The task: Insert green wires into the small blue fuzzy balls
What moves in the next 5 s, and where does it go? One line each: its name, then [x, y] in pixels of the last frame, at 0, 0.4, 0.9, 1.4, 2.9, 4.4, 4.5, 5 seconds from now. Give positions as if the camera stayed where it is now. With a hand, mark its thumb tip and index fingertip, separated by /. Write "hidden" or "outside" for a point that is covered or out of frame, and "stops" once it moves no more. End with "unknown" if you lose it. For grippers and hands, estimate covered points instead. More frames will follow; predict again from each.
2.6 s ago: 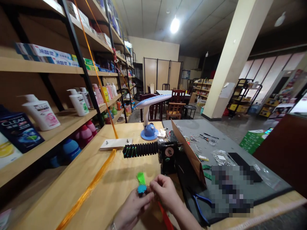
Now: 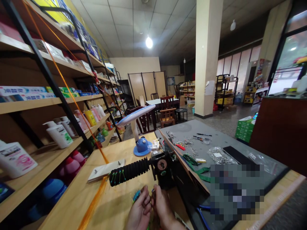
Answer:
small tool with blue knobbed head: [137, 195] [137, 195] [137, 195] [137, 195] [137, 195] [132, 211] [131, 214] outside
metal-tipped lighter: [153, 194] [153, 193] [153, 193] [153, 193] [152, 193] [165, 196] [165, 196] [169, 194]
left hand: [148, 187]/[146, 190] [147, 189]/[146, 189] [146, 189]/[147, 189] [148, 188]/[146, 190] [148, 188]/[145, 191] [142, 200]/[139, 206] [142, 202]/[139, 208] outside
right hand: [154, 183]/[153, 199] [154, 184]/[153, 199] [155, 185]/[153, 200] [154, 185]/[153, 200] [155, 185]/[152, 201] [165, 194]/[168, 191] [165, 195]/[168, 191] outside

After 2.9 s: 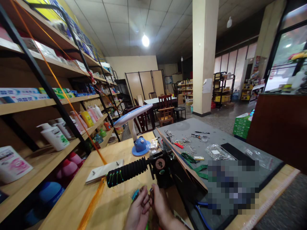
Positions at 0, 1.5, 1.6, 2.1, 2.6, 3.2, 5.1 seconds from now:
small tool with blue knobbed head: [135, 195] [131, 211] [129, 214] outside outside outside outside
metal-tipped lighter: [151, 192] [164, 194] [164, 195] [168, 193] stops
left hand: [147, 187]/[144, 190] [141, 200]/[138, 206] [140, 201]/[137, 207] outside outside outside outside
right hand: [153, 184]/[151, 200] [164, 193]/[167, 189] [164, 193]/[167, 189] [143, 229]/outside outside outside outside

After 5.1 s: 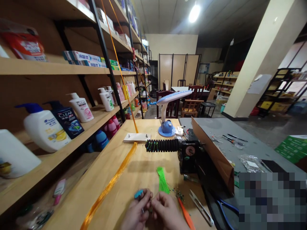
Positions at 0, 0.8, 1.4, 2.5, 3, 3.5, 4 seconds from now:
right hand: [151, 197]/[153, 206] [154, 201]/[154, 197] [152, 198]/[150, 187] [152, 197]/[149, 189] [151, 197]/[149, 190] stops

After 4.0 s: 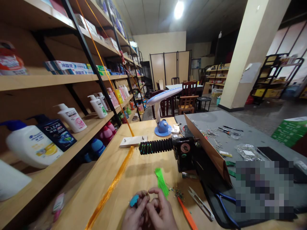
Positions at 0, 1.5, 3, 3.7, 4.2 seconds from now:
small tool with blue knobbed head: [134, 201] [135, 200] [129, 195] [131, 192] [133, 190]
left hand: [148, 198]/[147, 194] [148, 196]/[146, 194] [143, 189]/[140, 188] [145, 188]/[142, 187] [144, 185]/[142, 184]
right hand: [146, 202]/[146, 194] [146, 202]/[146, 193] [143, 200]/[145, 189] [146, 195]/[145, 202] [145, 196]/[144, 195]

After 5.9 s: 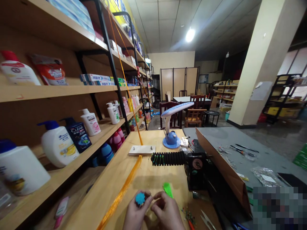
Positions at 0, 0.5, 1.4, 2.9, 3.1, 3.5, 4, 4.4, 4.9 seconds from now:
small tool with blue knobbed head: [140, 199] [140, 198] [140, 198] [157, 212] [159, 211] [163, 205] stops
left hand: [153, 196]/[150, 196] [153, 196]/[151, 197] [152, 195]/[150, 196] [166, 217]/[164, 215] [167, 217]/[167, 216] [172, 202]/[170, 202] [172, 207]/[170, 212] stops
right hand: [154, 207]/[152, 201] [153, 201]/[152, 204] [153, 204]/[152, 199] [156, 194]/[156, 195] [160, 192]/[161, 197] [172, 194]/[168, 196] [176, 209]/[175, 195] [177, 208]/[173, 195] [178, 207]/[172, 197]

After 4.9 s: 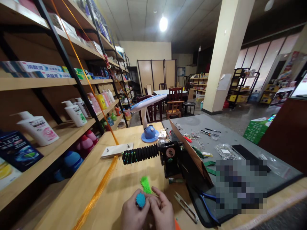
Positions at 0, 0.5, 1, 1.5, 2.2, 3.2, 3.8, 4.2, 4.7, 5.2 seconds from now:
small tool with blue knobbed head: [141, 200] [140, 200] [141, 193] [146, 187] [147, 187] [147, 187] [149, 187] [148, 187] [143, 189] [140, 196]
metal-tipped lighter: [174, 181] [174, 181] [169, 182] [163, 183] [161, 184] hidden [162, 183] [161, 183] [170, 180] [171, 181]
left hand: [148, 196]/[147, 202] [148, 197]/[147, 202] [149, 191]/[147, 197] [152, 184]/[151, 189] [152, 185]/[152, 189] [152, 185]/[153, 190] [153, 185]/[153, 190] [153, 184]/[154, 189] [154, 188]/[152, 193] [152, 191]/[150, 196]
right hand: [151, 197]/[149, 188] [152, 195]/[149, 186] [178, 178]/[173, 180] [163, 170]/[160, 190] [160, 171]/[158, 191] unknown

